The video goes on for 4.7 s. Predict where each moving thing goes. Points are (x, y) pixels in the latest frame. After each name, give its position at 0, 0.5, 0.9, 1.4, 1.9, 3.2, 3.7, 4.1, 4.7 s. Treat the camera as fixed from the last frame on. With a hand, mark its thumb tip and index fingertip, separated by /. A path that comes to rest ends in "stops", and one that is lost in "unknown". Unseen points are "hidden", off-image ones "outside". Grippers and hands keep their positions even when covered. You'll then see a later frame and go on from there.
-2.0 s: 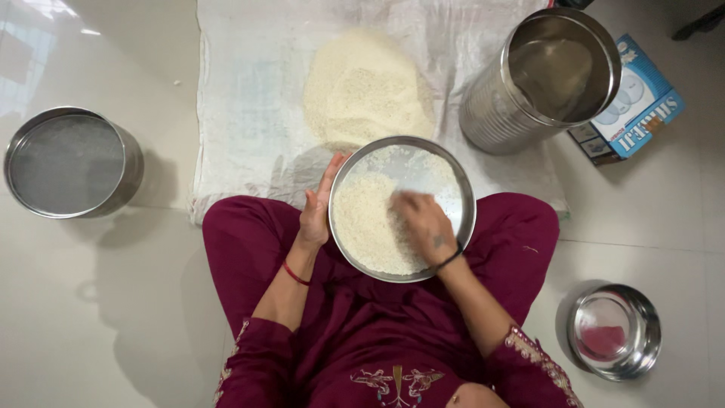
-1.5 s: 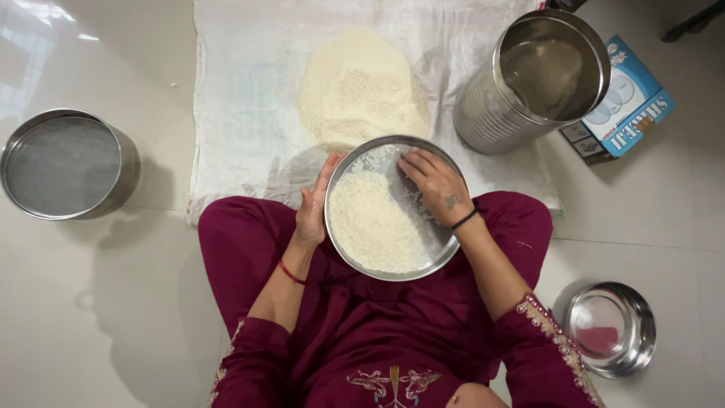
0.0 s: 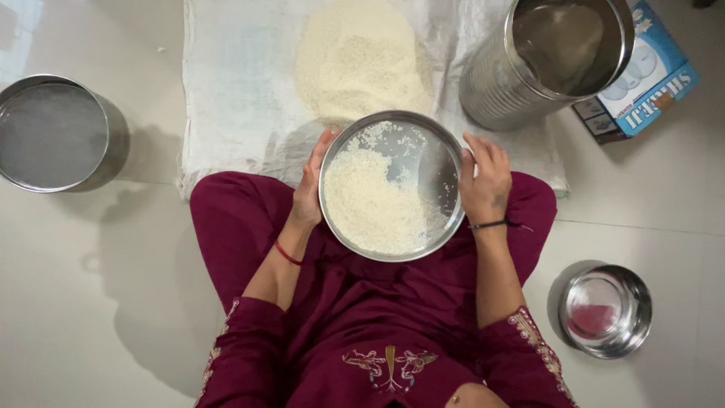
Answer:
round steel plate: (393, 186) (400, 178) (394, 126) (460, 11) outside outside outside (636, 1) outside
left hand: (304, 166)/(330, 131) (290, 161)/(322, 123) (291, 139)/(312, 106) (376, 20)/outside outside outside outside outside (441, 129)/(435, 99)
right hand: (466, 152)/(468, 135) (472, 139)/(473, 126) (469, 91)/(470, 79) (551, 16)/(524, 18) (724, 21)/(681, 11) outside/(710, 36) (708, 61)/(682, 64) (713, 68)/(699, 60) (708, 46)/(710, 19)

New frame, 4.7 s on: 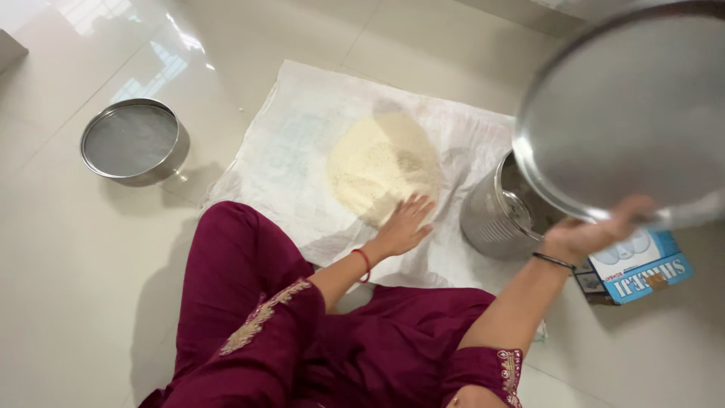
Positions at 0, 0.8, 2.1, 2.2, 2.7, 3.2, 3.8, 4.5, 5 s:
round steel plate: (634, 113) (455, 148) (440, 158) (439, 158) (418, 170) (412, 171) (418, 171) (393, 175) (406, 191)
left hand: (432, 227)/(433, 202) (416, 211)/(431, 193) (399, 128)/(397, 113) (376, 129)/(376, 114) (367, 154)/(366, 132) (384, 148)/(369, 124) (375, 141)/(359, 116) (339, 173)/(335, 157) (335, 153)/(334, 146)
right hand: (646, 205)/(651, 190) (469, 168)/(482, 150) (465, 168)/(471, 169) (467, 169)/(471, 169) (445, 195)/(448, 190) (441, 202)/(446, 194) (440, 202)/(445, 196) (425, 203)/(425, 200) (454, 212)/(449, 208)

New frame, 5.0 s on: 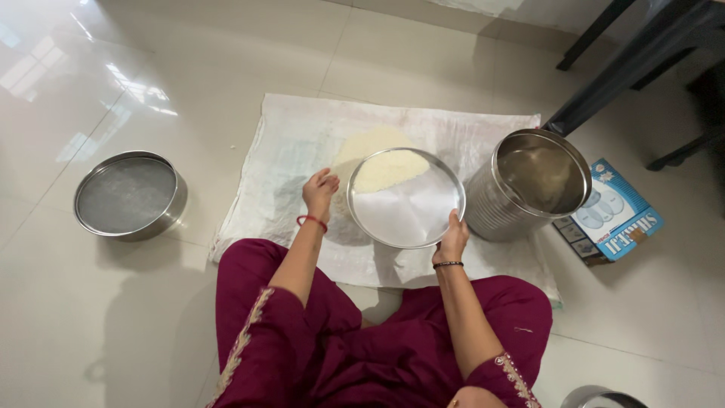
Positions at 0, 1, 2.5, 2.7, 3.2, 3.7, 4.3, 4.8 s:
round steel plate: (406, 198) (395, 224) (410, 275) stops
left hand: (333, 172)/(330, 166) (337, 197)/(346, 188) (366, 232)/(372, 228) (365, 233)/(371, 227) (362, 231)/(370, 226) stops
right hand: (454, 212)/(448, 208) (448, 242)/(461, 233) (419, 275)/(403, 254) (392, 300)/(368, 282) (417, 260)/(407, 245) (435, 273)/(422, 260) (394, 311)/(382, 296) (430, 263)/(417, 251)

